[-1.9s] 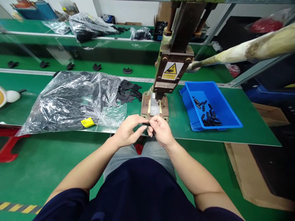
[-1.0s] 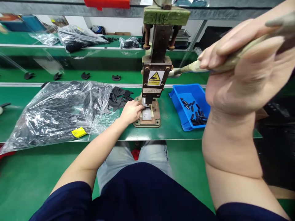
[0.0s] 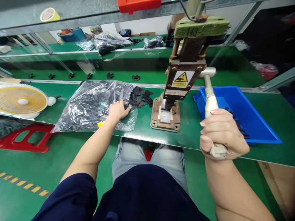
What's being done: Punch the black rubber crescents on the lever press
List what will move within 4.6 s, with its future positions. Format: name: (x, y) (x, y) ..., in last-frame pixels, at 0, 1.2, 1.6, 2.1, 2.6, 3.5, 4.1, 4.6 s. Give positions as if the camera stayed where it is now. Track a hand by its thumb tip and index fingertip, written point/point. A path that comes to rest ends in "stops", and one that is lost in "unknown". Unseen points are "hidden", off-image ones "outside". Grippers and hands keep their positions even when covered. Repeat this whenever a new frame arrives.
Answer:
black rubber crescent: hidden (146, 112) (146, 115) (151, 109) (162, 110) (163, 111) (165, 111) (165, 111)
left hand: (130, 107)/(123, 105) (141, 114)/(145, 112) (143, 115)/(145, 115) (152, 108)/(148, 109) (165, 109)/(160, 108) (165, 110)/(163, 109) (159, 105)/(158, 105) (145, 102)/(150, 97)

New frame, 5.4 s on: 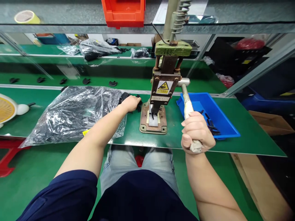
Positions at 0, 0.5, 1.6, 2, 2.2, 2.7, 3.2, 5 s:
tape-wrapped press lever: (189, 109) (188, 108) (186, 108) (186, 108) (186, 108) (224, 67) (237, 71) (237, 71)
black rubber crescent: (153, 115) (153, 115) (153, 115) (153, 115) (153, 115) (152, 114) (149, 123) (133, 97)
black rubber crescent: hidden (131, 104) (147, 113) (147, 113) (147, 113) (147, 114) (144, 121) hidden
left hand: (137, 104)/(139, 101) (135, 100)/(132, 104) (149, 111)/(146, 113) (150, 112)/(144, 112) (152, 112)/(144, 112) (151, 111)/(143, 113) (148, 119)/(139, 121) (137, 94)/(132, 96)
right hand: (183, 133)/(185, 137) (182, 133)/(186, 137) (184, 134)/(184, 136) (184, 133)/(185, 136) (185, 134)/(185, 137) (227, 90)/(262, 51) (147, 124)/(150, 120) (164, 131)/(162, 125)

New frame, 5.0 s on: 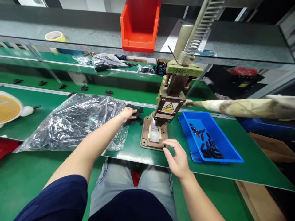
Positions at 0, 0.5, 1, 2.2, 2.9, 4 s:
tape-wrapped press lever: (240, 107) (240, 107) (240, 107) (240, 107) (207, 132) (193, 131)
black rubber crescent: (137, 111) (137, 101) stops
small black strip: hidden hidden hidden (159, 151) (153, 129) hidden
left hand: (140, 107)/(135, 109) (131, 101)/(130, 110) (134, 136)/(133, 135) (152, 151)/(153, 150) (149, 129)/(153, 130) (137, 114)/(138, 113)
right hand: (165, 149)/(164, 143) (203, 143)/(204, 137) (195, 145)/(193, 142) (161, 153)/(160, 140) (206, 149)/(207, 154) (186, 159)/(188, 162)

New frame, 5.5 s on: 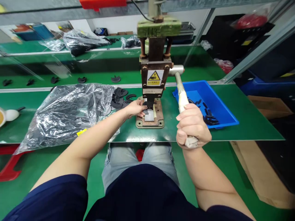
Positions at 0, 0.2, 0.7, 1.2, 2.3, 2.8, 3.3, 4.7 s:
tape-wrapped press lever: (183, 101) (183, 100) (184, 99) (184, 100) (184, 100) (184, 100) (184, 99) (234, 48)
black rubber crescent: (146, 109) (148, 109) (148, 109) (148, 109) (148, 109) (148, 109) (148, 109) (142, 124)
black rubber crescent: hidden hidden hidden (134, 97) (142, 107) (142, 107) (142, 107) (131, 126)
left hand: (151, 108)/(144, 106) (137, 101)/(135, 100) (131, 100)/(133, 95) (138, 93)/(133, 97) (147, 106)/(140, 106) (146, 107)/(141, 106) (146, 107)/(143, 106) (138, 123)/(129, 125)
right hand: (177, 130)/(180, 133) (177, 130)/(180, 132) (177, 129)/(181, 133) (176, 127)/(180, 130) (178, 129)/(181, 132) (179, 129)/(182, 132) (180, 129)/(182, 132) (136, 127)/(139, 126)

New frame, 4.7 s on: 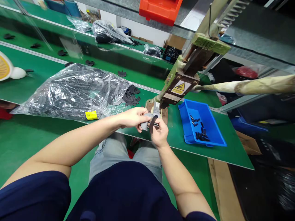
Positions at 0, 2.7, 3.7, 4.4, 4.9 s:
black rubber crescent: (153, 123) (146, 72) stops
small black strip: hidden hidden (159, 129) (157, 130) (155, 112)
left hand: (156, 120)/(146, 120) (142, 118)/(142, 116) (156, 131)/(159, 127) (156, 131)/(154, 132) (154, 112)/(152, 111)
right hand: (149, 124)/(150, 124) (194, 133)/(194, 131) (158, 134)/(163, 122) (159, 134)/(156, 130) (227, 112)/(227, 104)

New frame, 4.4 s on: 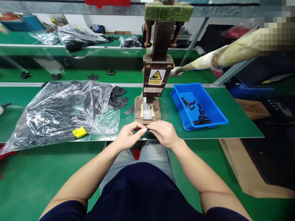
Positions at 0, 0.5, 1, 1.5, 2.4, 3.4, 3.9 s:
tape-wrapped press lever: (228, 54) (228, 54) (209, 82) (183, 101) stops
small black strip: (147, 128) (143, 108) (146, 107) hidden hidden hidden hidden
black rubber crescent: (129, 110) (129, 110) (129, 110) (129, 110) (132, 110) (140, 109) (146, 106)
left hand: (146, 130)/(145, 131) (142, 109)/(140, 109) (145, 108)/(146, 109) (127, 105)/(129, 104) (130, 111)/(131, 110) (140, 109)/(136, 108) (149, 106)/(143, 105)
right hand: (151, 131)/(146, 128) (210, 91)/(209, 80) (215, 92)/(212, 97) (175, 125)/(180, 130) (176, 125)/(180, 129) stops

